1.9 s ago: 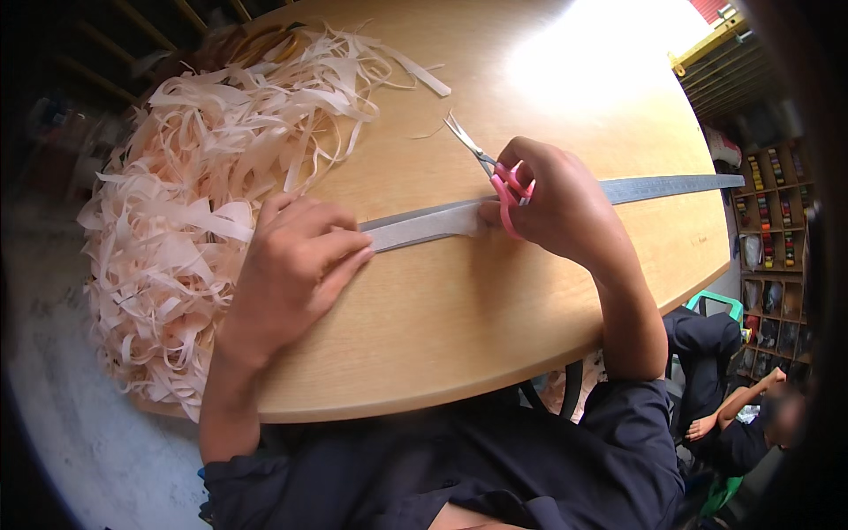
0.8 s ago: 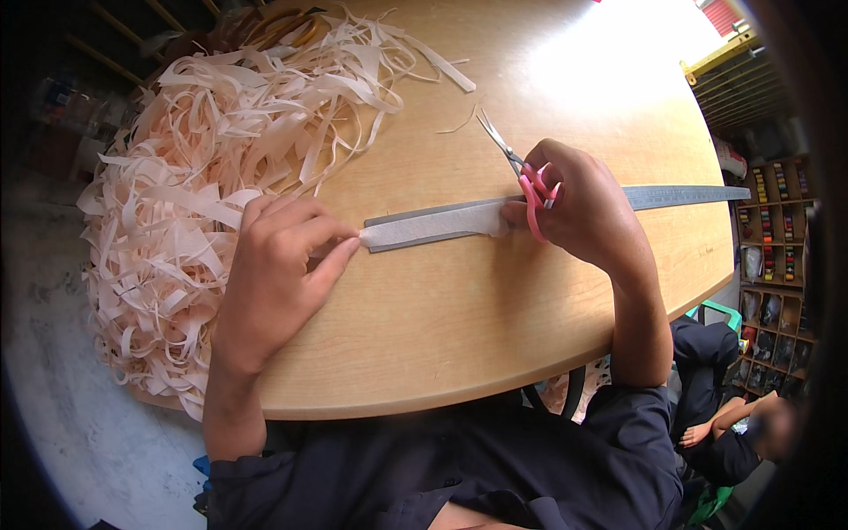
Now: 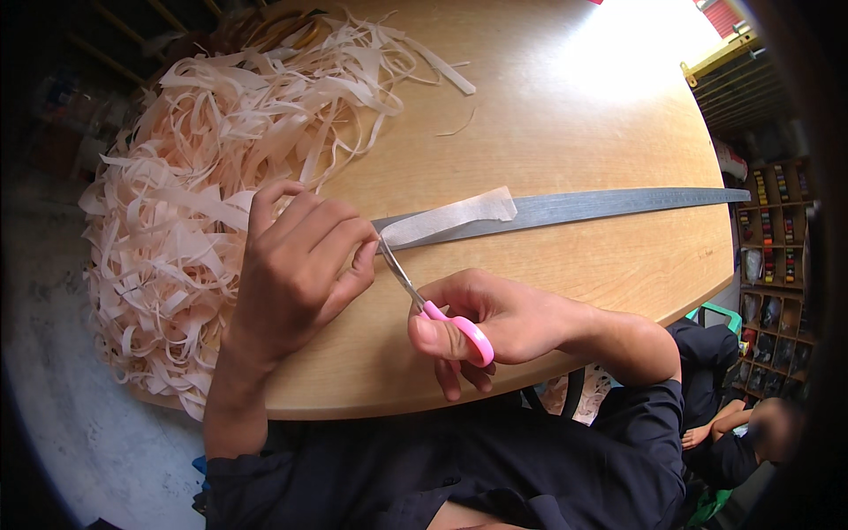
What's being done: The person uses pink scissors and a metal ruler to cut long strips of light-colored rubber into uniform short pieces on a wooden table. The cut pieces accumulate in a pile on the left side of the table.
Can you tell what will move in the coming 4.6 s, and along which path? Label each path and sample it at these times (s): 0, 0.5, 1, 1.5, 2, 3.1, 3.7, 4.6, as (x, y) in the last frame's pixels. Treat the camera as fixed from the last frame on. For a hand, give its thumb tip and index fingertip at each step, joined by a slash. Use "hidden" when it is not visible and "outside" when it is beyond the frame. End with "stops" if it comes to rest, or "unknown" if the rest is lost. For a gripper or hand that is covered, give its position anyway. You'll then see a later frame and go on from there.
pink-handled scissors: (429, 309) (430, 301) (512, 195) (509, 179) (513, 180) (532, 165) (541, 167) (526, 179)
long pale rubber strip: (424, 223) (425, 221) (232, 206) (360, 229) (365, 225) (442, 230) (475, 224) (428, 232)
short pale rubber piece: hidden hidden (433, 219) (452, 195) (452, 191) (498, 152) stops
left hand: (366, 246)/(362, 236) (361, 246)/(361, 233) (347, 218)/(346, 207) (369, 231)/(369, 204) (340, 243)/(335, 224) (418, 283)/(430, 234) (439, 284)/(461, 226) (351, 254)/(351, 239)
right hand: (392, 330)/(428, 354) (393, 333)/(432, 346) (479, 213)/(507, 189) (490, 203)/(510, 184) (497, 193)/(508, 177) (497, 192)/(527, 174) (512, 199)/(540, 177) (507, 207)/(533, 180)

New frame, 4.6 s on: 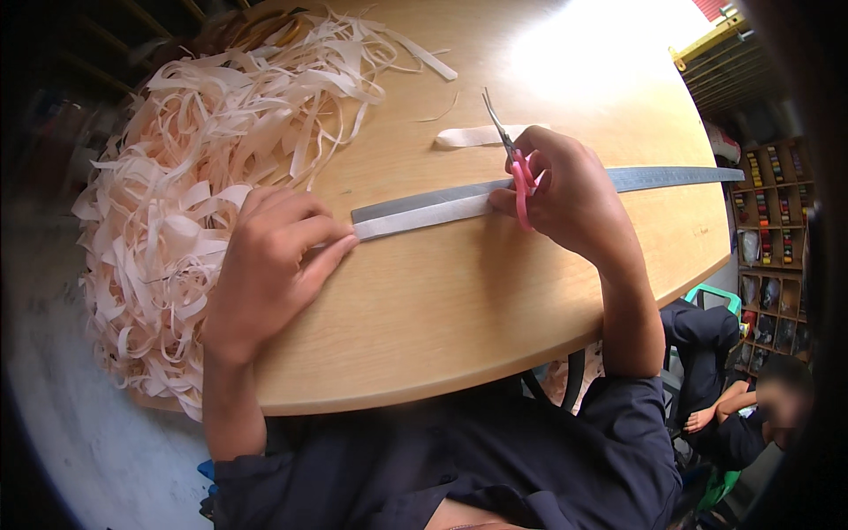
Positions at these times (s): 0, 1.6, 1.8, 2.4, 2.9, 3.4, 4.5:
pink-handled scissors: (514, 162) (433, 297) (430, 286) (480, 184) (559, 114) (572, 121) (527, 154)
long pale rubber strip: (417, 219) (418, 210) (422, 210) (208, 235) (373, 214) (356, 224) (449, 207)
short pale rubber piece: (485, 135) (485, 135) (485, 135) (485, 135) (496, 125) (509, 125) (509, 125)
short pale rubber piece: hidden hidden hidden (410, 196) (486, 142) stops
left hand: (341, 244)/(340, 229) (359, 235)/(353, 219) (365, 235)/(361, 219) (332, 204)/(328, 197) (356, 230)/(364, 213) (337, 242)/(333, 229) (434, 276)/(452, 213)
right hand: (496, 191)/(521, 163) (389, 335)/(436, 347) (392, 326)/(435, 338) (453, 213)/(491, 196) (537, 122)/(561, 124) (518, 151)/(546, 101) (505, 180)/(531, 161)

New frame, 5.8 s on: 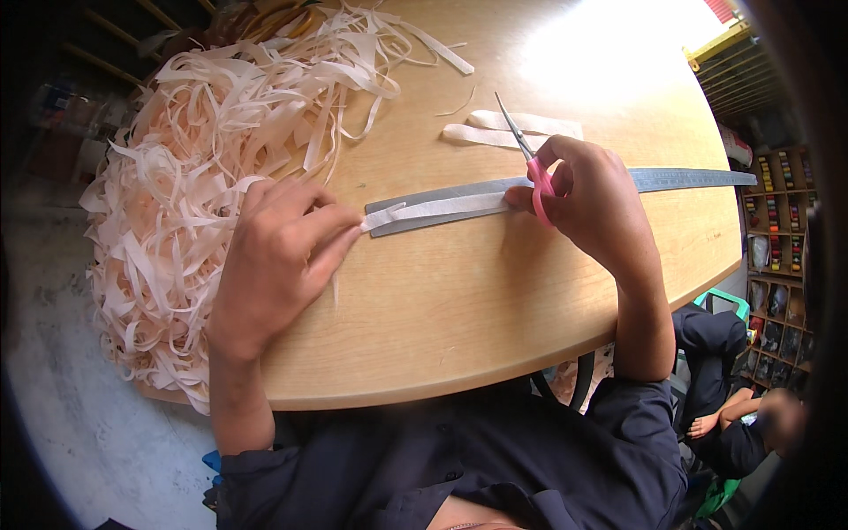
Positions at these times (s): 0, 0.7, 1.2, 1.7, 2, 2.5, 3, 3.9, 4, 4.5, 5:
pink-handled scissors: (533, 164) (538, 160) (522, 164) (528, 163) (440, 287) (442, 286) (505, 192) (489, 190) (497, 175) (554, 130) (539, 135)
long pale rubber strip: (424, 209) (426, 205) (432, 201) (432, 211) (433, 198) (438, 207) (331, 265) (332, 300) (331, 303) (365, 207) (378, 203)
short pale rubber piece: hidden hidden hidden hidden hidden hidden (433, 199) (408, 188) (415, 180) (491, 63) (403, 80)
left hand: (349, 232)/(348, 221) (345, 230)/(342, 225) (345, 237)/(343, 228) (351, 234)/(347, 229) (357, 228)/(353, 218) (374, 236)/(374, 220) (331, 199)/(330, 191) (350, 212)/(346, 205) (352, 212)/(349, 206) (357, 216)/(351, 210) (365, 211)/(364, 196)
right hand: (514, 195)/(543, 174) (517, 181)/(546, 166) (521, 182)/(533, 179) (501, 187)/(529, 173) (413, 339)/(437, 330) (403, 325)/(435, 332) (456, 232)/(486, 214) (442, 221)/(443, 198) (452, 204)/(454, 184) (508, 145)/(520, 130) (513, 153)/(536, 117)

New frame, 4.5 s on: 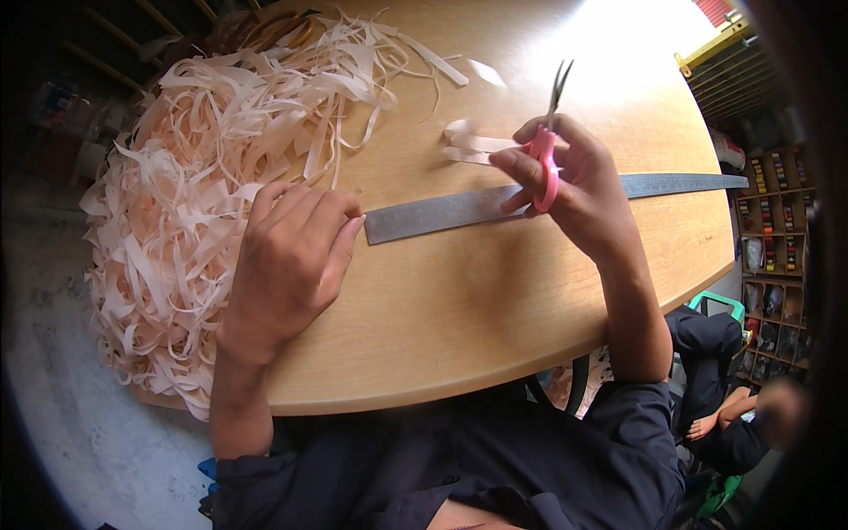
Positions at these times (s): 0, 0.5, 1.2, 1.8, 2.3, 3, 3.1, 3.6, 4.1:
pink-handled scissors: (546, 139) (531, 144) (507, 118) (444, 108) (464, 96) (483, 99) (480, 99) (522, 73) (770, 238)
short pale rubber piece: (496, 143) (496, 143) (463, 118) (423, 113) hidden hidden hidden (456, 60) (742, 179)
short pale rubber piece: (477, 156) (477, 156) (474, 125) (425, 118) hidden hidden hidden (502, 133) (731, 191)
short pale rubber piece: (485, 74) (400, 91) (400, 91) (400, 91) (411, 83) (425, 84) (423, 84) (415, 44) (755, 167)
left hand: (355, 223)/(349, 217) (362, 218)/(362, 204) (382, 207)/(383, 195) (385, 224)/(387, 207) (384, 224)/(387, 207) (382, 228)/(385, 210) (383, 227)/(386, 210) (385, 225)/(386, 210) (365, 217)/(361, 206)
right hand: (501, 154)/(513, 139) (506, 162)/(528, 127) (480, 122)/(493, 108) (432, 118)/(441, 99) (434, 104)/(456, 98) (471, 103)/(479, 88) (473, 104)/(476, 90) (498, 76)/(502, 71) (742, 192)/(753, 194)

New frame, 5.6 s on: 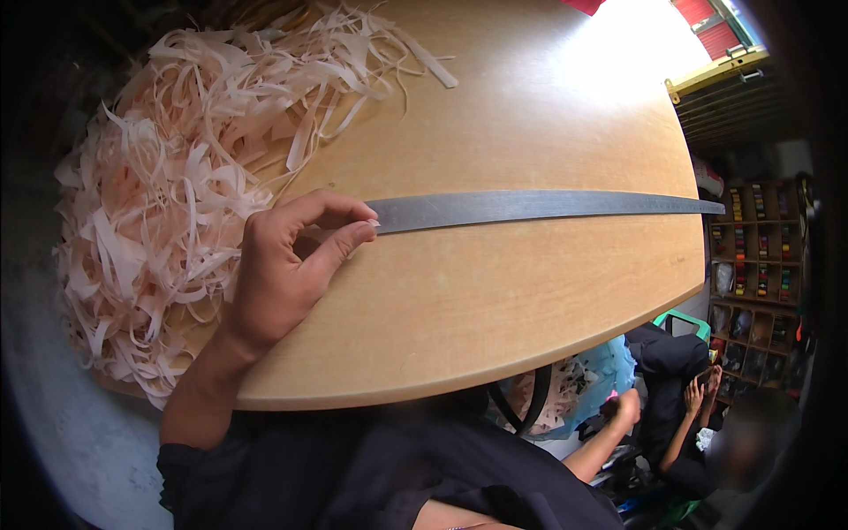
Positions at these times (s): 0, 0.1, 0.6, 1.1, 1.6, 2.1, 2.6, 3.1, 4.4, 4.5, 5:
pink-handled scissors: (615, 396) (620, 404) (662, 358) (410, 183) (524, 137) (615, 107) (675, 119) (716, 159) (705, 139) (705, 139) (693, 127)
long pale rubber strip: (374, 223) (369, 223) (371, 220) (377, 224) (394, 186) (409, 111) (483, 74) (551, 67) (492, 237) stops
left hand: (366, 232)/(366, 218) (362, 227)/(365, 215) (361, 224)/(366, 209) (364, 232)/(369, 190) (327, 206)/(327, 190) (239, 166)/(229, 154) (188, 127)/(186, 131) (51, 180)/(57, 158) (398, 154)/(389, 135) (344, 137)/(336, 115) (268, 238)/(268, 203)
right hand: (616, 402)/(610, 408) (618, 408)/(613, 415) (641, 353)/(653, 354) (381, 234)/(403, 200) (470, 170)/(493, 159) (568, 111)/(584, 106) (651, 109)/(664, 112) (704, 151)/(714, 154) (686, 132)/(696, 121) (685, 124)/(697, 121) (665, 117)/(658, 97)

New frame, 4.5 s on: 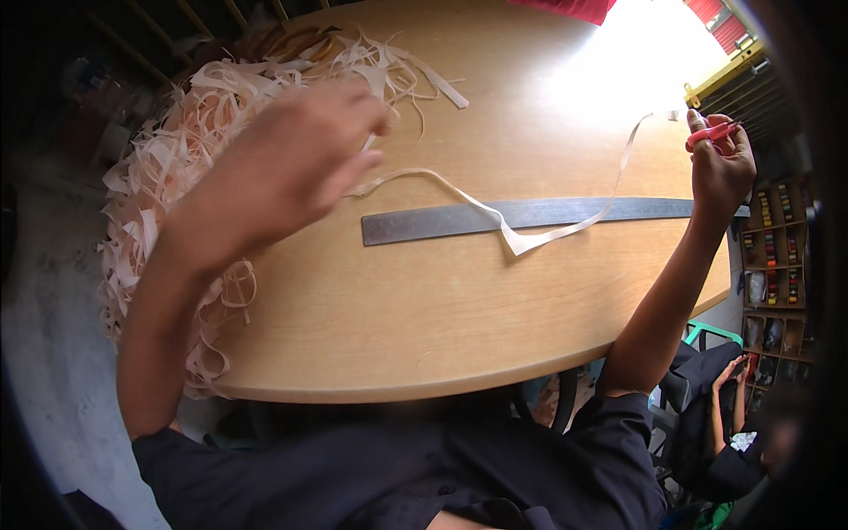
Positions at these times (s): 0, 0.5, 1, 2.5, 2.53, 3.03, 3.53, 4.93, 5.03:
pink-handled scissors: (714, 132) (694, 118) (682, 111) (553, 159) (555, 158) (548, 152) (511, 171) (530, 163) (526, 168)
long pale rubber strip: (514, 244) (513, 243) (459, 268) (465, 216) (466, 213) (390, 186) (359, 204) (402, 196) (403, 196)
left hand: (372, 151)/(364, 132) (305, 238)/(306, 207) (337, 483)/(344, 472) (471, 245)/(462, 233) (460, 235)/(452, 228) (245, 131)/(234, 151) (89, 161)/(82, 185) (465, 281)/(477, 230) (467, 283)/(478, 231)
right hand: (693, 120)/(704, 115) (665, 112)/(658, 94) (635, 93)/(653, 94) (500, 211)/(525, 186) (501, 209)/(526, 184) (514, 190)/(526, 174) (492, 187)/(501, 194) (509, 188)/(533, 179) (506, 192)/(532, 184)

